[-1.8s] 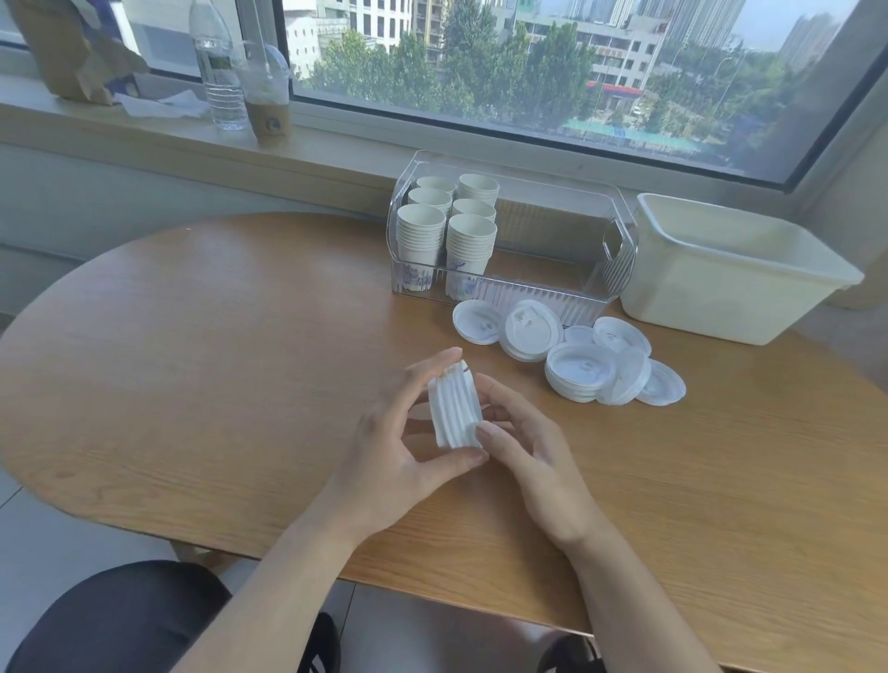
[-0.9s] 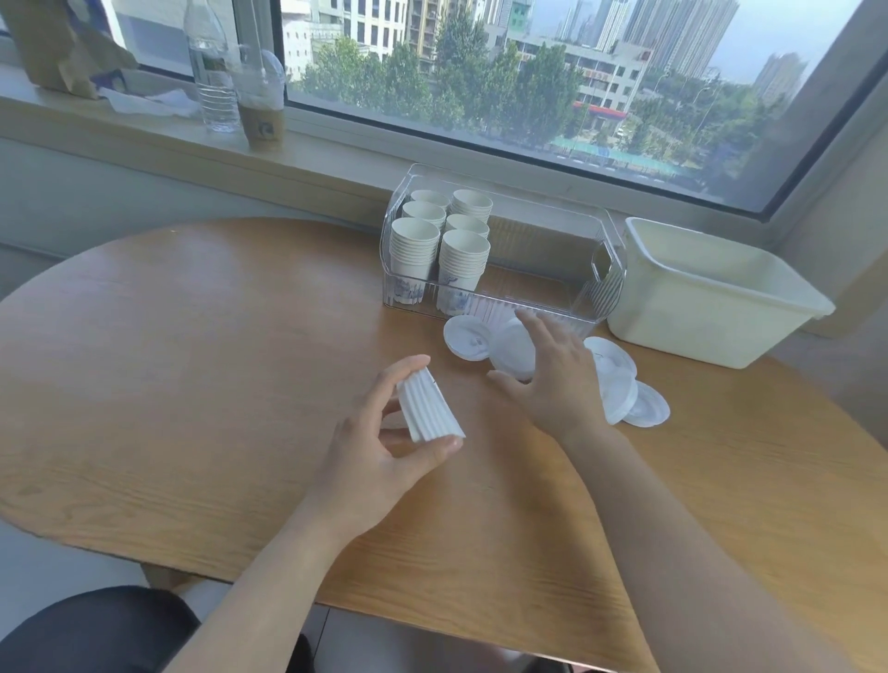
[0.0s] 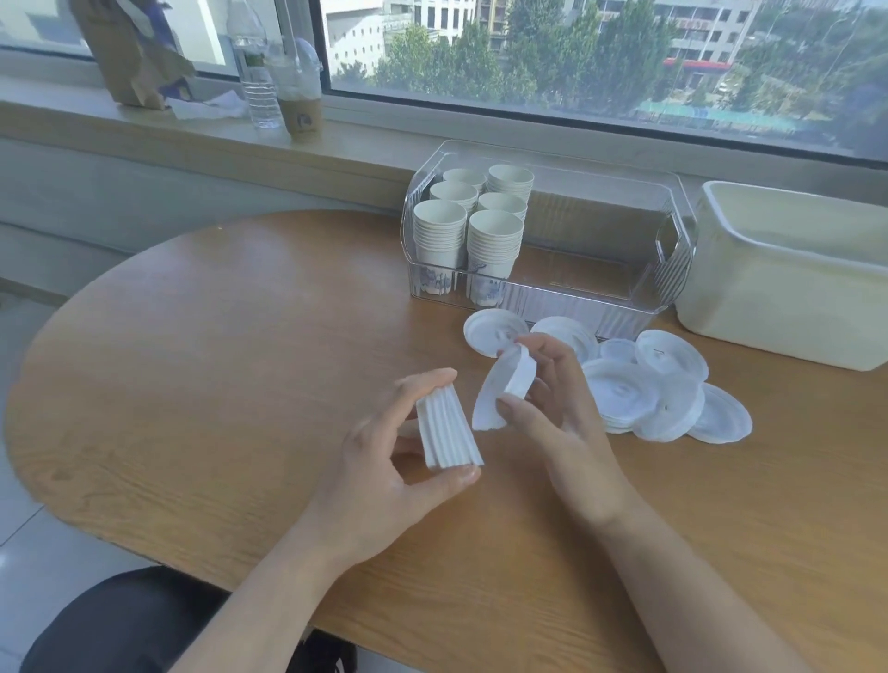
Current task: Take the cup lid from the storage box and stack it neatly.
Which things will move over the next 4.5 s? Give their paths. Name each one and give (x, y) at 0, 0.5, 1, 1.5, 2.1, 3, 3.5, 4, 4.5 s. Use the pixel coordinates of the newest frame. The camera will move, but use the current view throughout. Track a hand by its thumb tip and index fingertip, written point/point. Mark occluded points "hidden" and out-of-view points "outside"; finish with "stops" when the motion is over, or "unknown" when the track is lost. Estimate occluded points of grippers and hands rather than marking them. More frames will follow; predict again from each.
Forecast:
stack of white cup lids: (448, 426) (423, 414) (430, 414) (407, 395) (379, 397) (409, 411) stops
few nested white cup lids: (504, 387) (465, 391) (445, 406) hidden hidden hidden hidden hidden hidden
white cup lid: (494, 332) (494, 332) (494, 332) (494, 332) (484, 399) (434, 403) hidden hidden hidden
left hand: (476, 473)/(452, 375) (461, 447)/(417, 360) (464, 455)/(417, 356) (441, 430)/(401, 350) (407, 435)/(371, 349) (432, 462)/(410, 365) (436, 465)/(415, 363) (435, 461)/(408, 365) (442, 464)/(419, 367)
right hand: (497, 403)/(511, 353) (475, 419)/(491, 415) (464, 417)/(454, 432) (470, 375)/(473, 338) (457, 423)/(482, 348) (437, 426)/(439, 357) (434, 439)/(436, 363) (438, 426)/(438, 363) (431, 447)/(430, 374)

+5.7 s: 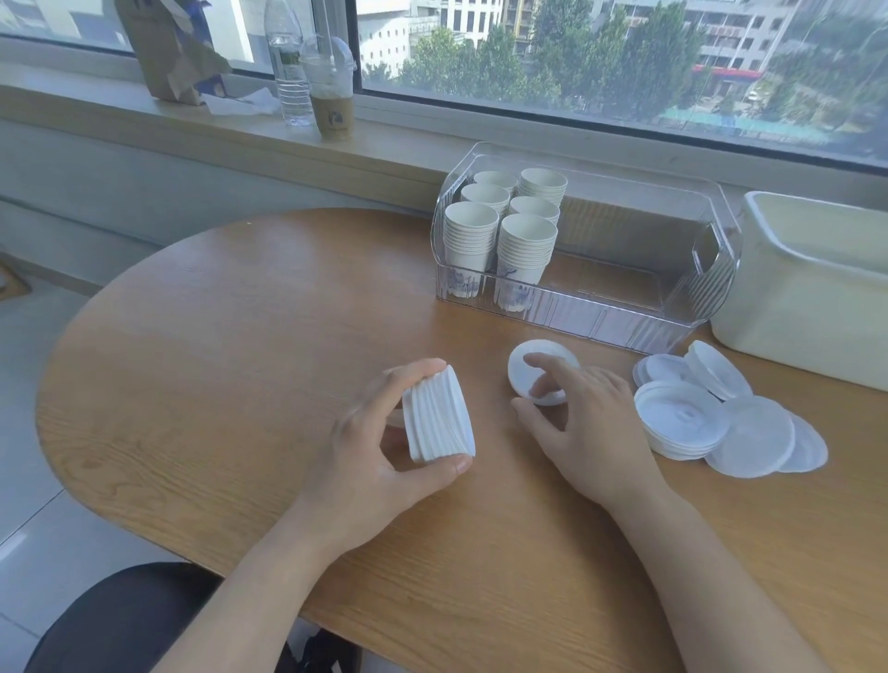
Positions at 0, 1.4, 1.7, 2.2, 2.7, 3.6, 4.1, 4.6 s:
stack of white cup lids: (438, 415) (446, 416) (447, 419) (439, 417) (432, 410) (456, 403) (501, 389) (511, 362)
white cup lid: (542, 369) (476, 408) (476, 412) hidden hidden hidden hidden hidden
white cup lid: (542, 380) (516, 410) (516, 410) (516, 410) (523, 392) (488, 393) hidden hidden
left hand: (465, 466)/(440, 368) (467, 473)/(446, 368) (469, 476)/(448, 369) (470, 467)/(452, 369) (462, 457)/(436, 361) (482, 456)/(463, 360) (527, 452)/(509, 332) (529, 408)/(507, 325)
right hand: (518, 400)/(525, 364) (472, 443)/(483, 357) (474, 448)/(478, 362) (468, 449)/(481, 357) (496, 412)/(525, 350) (479, 430)/(486, 353) (515, 412)/(511, 342) (521, 387)/(535, 324)

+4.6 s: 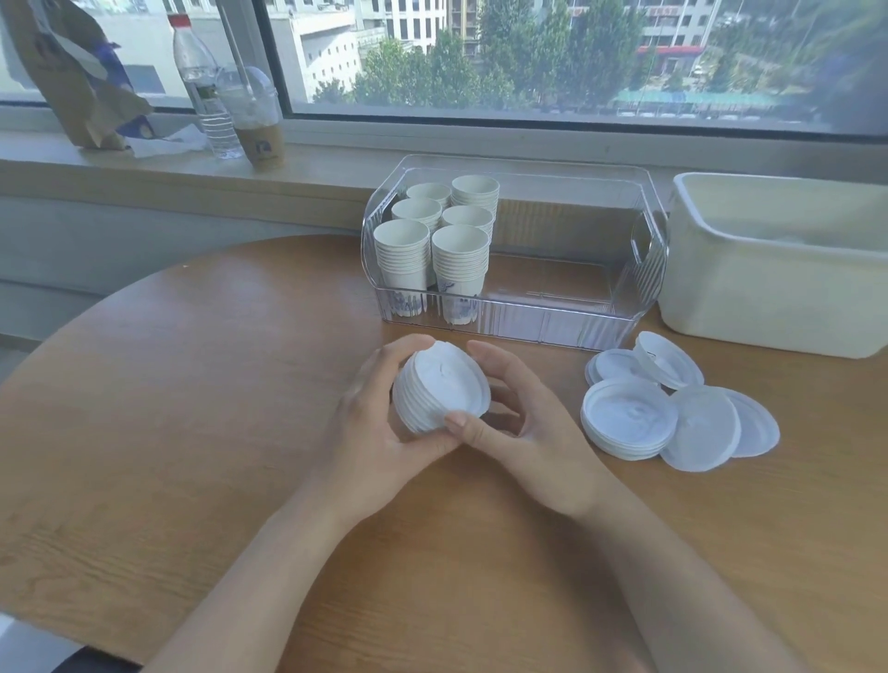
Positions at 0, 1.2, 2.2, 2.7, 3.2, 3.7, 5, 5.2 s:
stack of white cup lids: (440, 389) (409, 337) stops
stack of white cup lids: (629, 416) (622, 423) (528, 409) (536, 417) (534, 416) (538, 415) (533, 422) (527, 415)
few nested white cup lids: (669, 359) (669, 359) (669, 359) (669, 359) (669, 359) (669, 359) (669, 359) (634, 372)
left hand: (466, 433)/(434, 348) (659, 467)/(612, 351) (548, 462)/(498, 352) (563, 471)/(530, 358) (567, 473)/(531, 365) (568, 468)/(528, 358) (566, 471)/(539, 370) (555, 461)/(526, 370)
right hand: (449, 415)/(465, 343) (624, 391)/(626, 364) (536, 428)/(536, 367) (547, 428)/(531, 372) (551, 446)/(534, 376) (557, 440)/(538, 375) (553, 444)/(534, 383) (594, 387)/(601, 352)

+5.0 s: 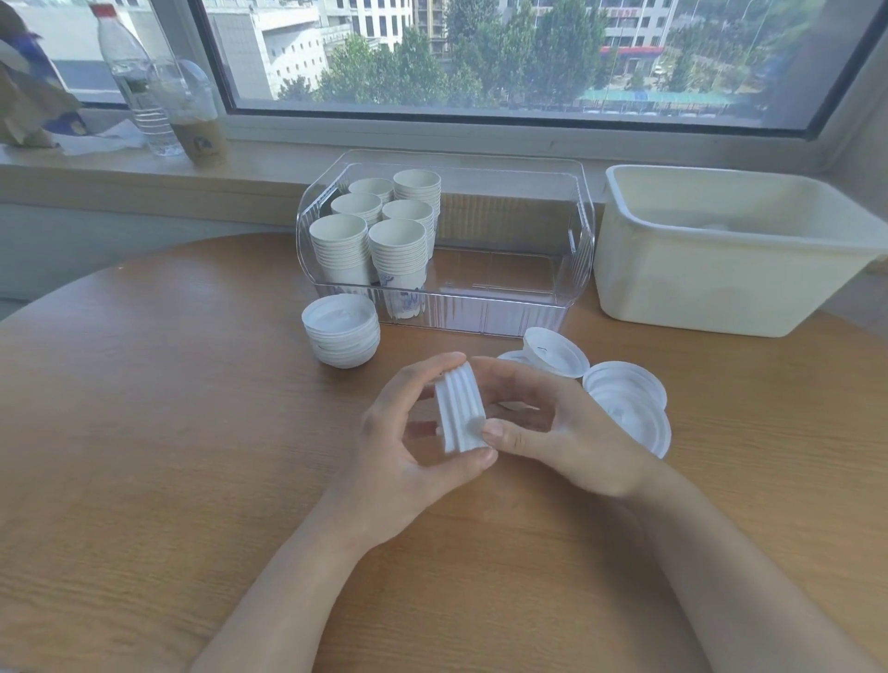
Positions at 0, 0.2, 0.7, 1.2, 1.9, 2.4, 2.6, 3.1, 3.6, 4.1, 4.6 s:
stack of white cup lids: (461, 408) (455, 402) (444, 398) (453, 404) (450, 400) (460, 406) (460, 402) (448, 402) (444, 401) (443, 402) (451, 403)
few nested white cup lids: (555, 351) (554, 355) (495, 363) (472, 361) (467, 389) hidden hidden hidden hidden hidden hidden
white cup lid: (516, 372) (516, 372) (516, 372) (516, 372) (516, 372) (516, 372) (516, 372) (516, 372) (505, 391) (480, 386) (467, 396)
left hand: (490, 454)/(464, 357) (482, 445)/(453, 357) (480, 438)/(443, 354) (487, 449)/(444, 352) (477, 440)/(442, 351) (490, 456)/(462, 355) (488, 454)/(456, 353) (484, 443)/(450, 352) (476, 440)/(444, 352) (482, 441)/(445, 352) (483, 444)/(446, 349)
right hand: (478, 428)/(464, 371) (523, 373)/(530, 338) (523, 372)/(520, 366) (484, 399)/(488, 395) (481, 412)/(473, 419) (485, 435)/(472, 365) (482, 426)/(471, 359) (486, 407)/(486, 349) (489, 421)/(500, 344) (480, 421)/(480, 337) (489, 416)/(477, 348)

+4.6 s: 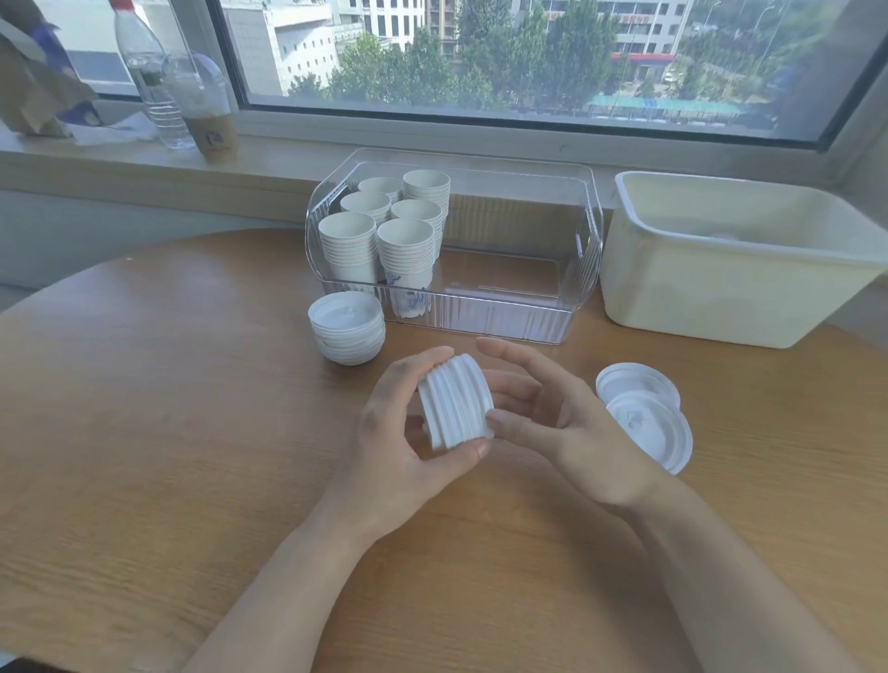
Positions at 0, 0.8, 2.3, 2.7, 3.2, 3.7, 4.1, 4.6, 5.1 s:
white cup lid: (649, 433) (649, 433) (649, 433) (649, 433) (649, 433) (649, 433) (649, 433) (538, 434) (514, 385)
white cup lid: (638, 384) (638, 384) (528, 364) (489, 386) (488, 396) hidden hidden hidden hidden
left hand: (486, 444)/(451, 349) (492, 452)/(472, 364) (482, 444)/(455, 356) (487, 440)/(450, 355) (490, 449)/(464, 360) (493, 457)/(470, 366) (497, 452)/(475, 360) (479, 434)/(447, 350) (484, 445)/(459, 357)
right hand: (492, 417)/(482, 349) (514, 415)/(501, 355) (542, 370)/(540, 350) (510, 399)/(498, 363) (492, 426)/(487, 363) (496, 440)/(487, 357) (490, 447)/(480, 364) (521, 482)/(503, 383) (519, 425)/(518, 336)

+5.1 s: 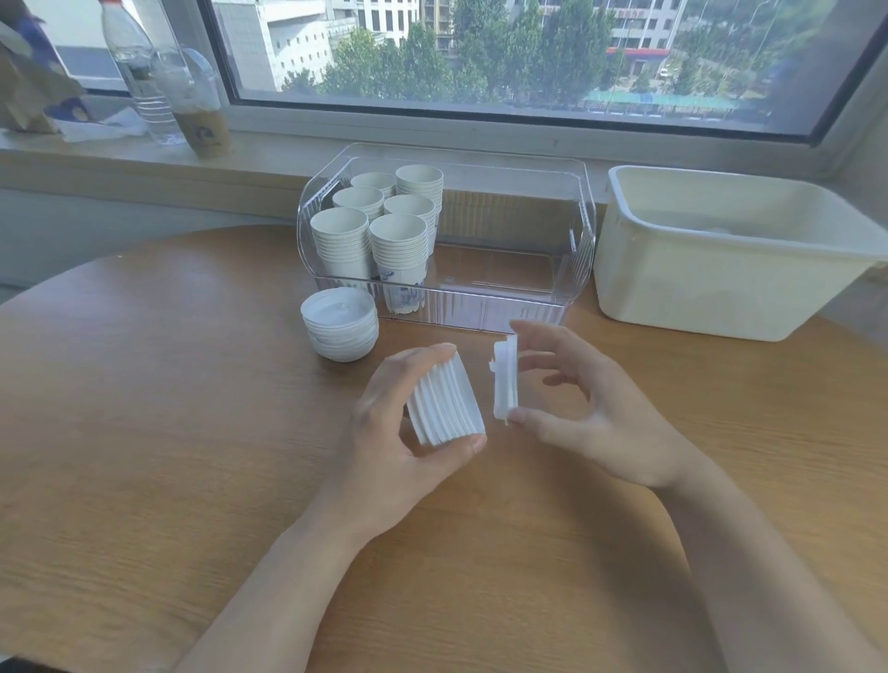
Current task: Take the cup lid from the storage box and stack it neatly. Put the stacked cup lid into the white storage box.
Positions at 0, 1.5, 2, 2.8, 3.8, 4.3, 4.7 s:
stack of white cup lids: (340, 323) (340, 323) (339, 321) (297, 315) stops
stack of white cup lids: (445, 400) (447, 383) (431, 341) (372, 323) stops
white cup lid: (505, 379) (463, 371) hidden hidden hidden hidden hidden
white plastic storage box: (731, 253) (731, 253) (731, 253) (731, 253) (731, 253) (707, 273) (718, 342)
left hand: (478, 440)/(452, 352) (474, 427)/(440, 328) (364, 362)/(355, 302) (331, 356)/(320, 297) (525, 280)/(525, 214) (662, 298)/(661, 245) (674, 354)/(685, 343)
right hand: (512, 420)/(511, 331) (429, 419)/(443, 340) (400, 369)/(443, 294) (350, 336)/(390, 291) (674, 244)/(698, 203) (698, 280)/(694, 269) (711, 362)/(697, 351)

